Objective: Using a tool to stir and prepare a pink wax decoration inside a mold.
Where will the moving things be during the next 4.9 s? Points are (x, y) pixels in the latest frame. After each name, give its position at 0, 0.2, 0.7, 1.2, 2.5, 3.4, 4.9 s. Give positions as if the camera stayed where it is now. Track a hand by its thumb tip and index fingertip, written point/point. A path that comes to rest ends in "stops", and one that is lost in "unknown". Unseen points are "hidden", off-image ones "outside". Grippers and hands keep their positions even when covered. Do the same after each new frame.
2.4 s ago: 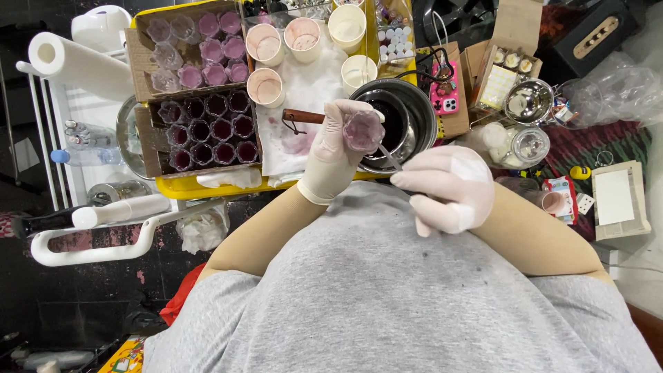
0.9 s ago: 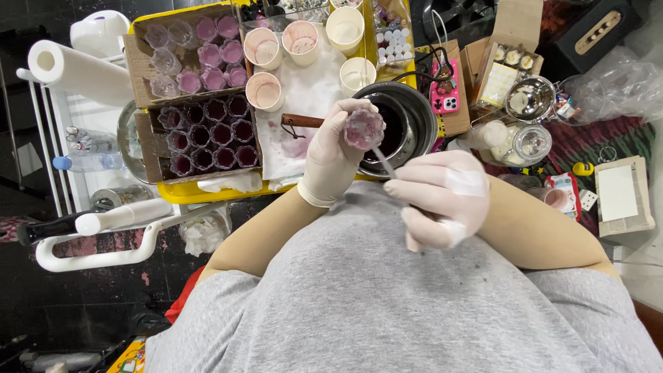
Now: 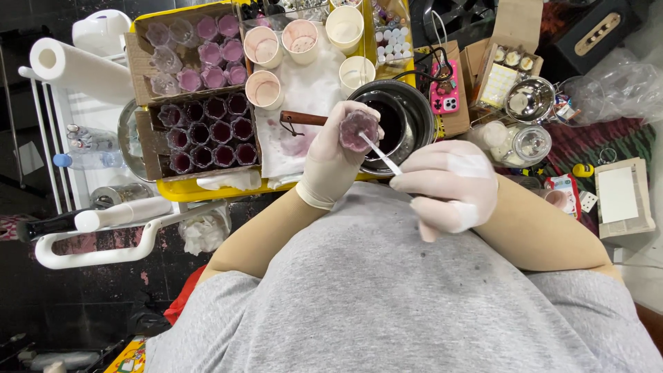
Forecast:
clear flower-shaped mold with pink wax: (358, 132) (360, 130) (365, 129) (366, 131) (369, 128) (354, 134) (400, 116)
thin metal stirring spatula: (382, 155) (380, 148) (393, 153) (397, 152) (394, 144) (369, 169) (446, 121)
left hand: (377, 135)/(373, 115) (339, 109)/(369, 113) (346, 114)/(368, 110) (347, 117)/(367, 108) (352, 113)/(362, 109) (333, 116)/(345, 113) (392, 84)/(407, 81)
right hand: (416, 243)/(417, 199) (408, 236)/(412, 192) (435, 240)/(431, 192) (423, 229)/(424, 187) (446, 191)/(448, 178) (364, 244)/(384, 212) (518, 163)/(502, 138)

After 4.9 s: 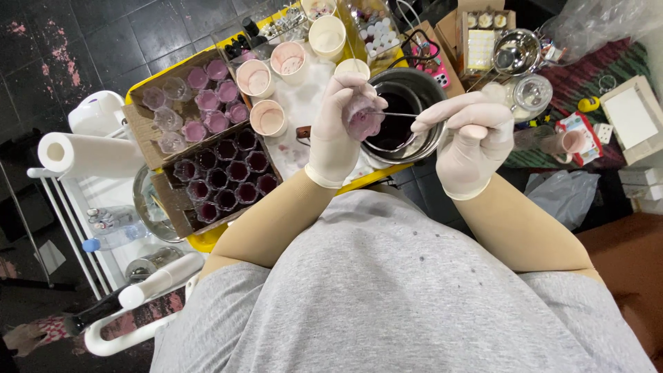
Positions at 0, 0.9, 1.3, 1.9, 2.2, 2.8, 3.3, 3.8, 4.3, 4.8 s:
clear flower-shaped mold with pink wax: (363, 118) (361, 94) (348, 96) (325, 120) (320, 126) (310, 133) (304, 135) (319, 152) (326, 171) (321, 160)
thin metal stirring spatula: (400, 114) (391, 108) (381, 112) (376, 106) (376, 108) (373, 99) (375, 103) (374, 112) stops
left hand: (346, 91)/(359, 84) (353, 72)/(358, 59) (333, 75)/(343, 64) (304, 100)/(312, 86) (299, 105)/(308, 91) (285, 111)/(301, 100) (288, 113)/(303, 101) (309, 118)/(321, 100) (308, 123)/(359, 102) (313, 123)/(346, 100)
right hand: (476, 137)/(459, 116) (434, 130)/(427, 118) (423, 116)/(418, 114) (397, 75)/(385, 67) (393, 72)/(380, 66) (389, 62)/(377, 58) (397, 64)/(387, 63) (395, 81)/(385, 80) (397, 88)/(385, 86) (400, 82)/(388, 82)

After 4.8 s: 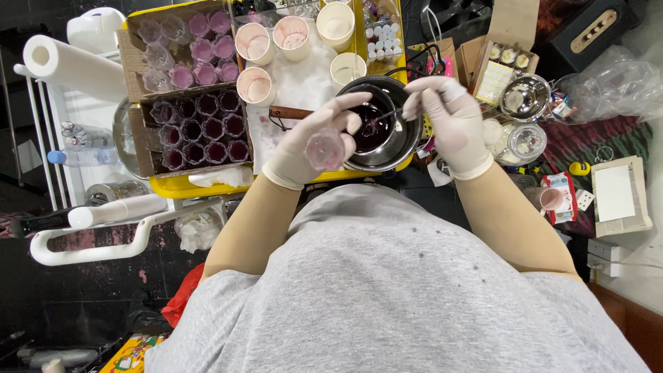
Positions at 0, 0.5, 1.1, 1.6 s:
clear flower-shaped mold with pink wax: (324, 149) (322, 117) (334, 108) (349, 112)
thin metal stirring spatula: (390, 114) (402, 101) (414, 103) (371, 118)
left hand: (327, 109)/(366, 96) (300, 89)/(332, 93) (311, 81)/(339, 84) (334, 82)/(355, 96)
right hand: (424, 93)/(412, 89) (478, 73)/(458, 63) (524, 129)/(501, 106) (392, 145)/(404, 137)

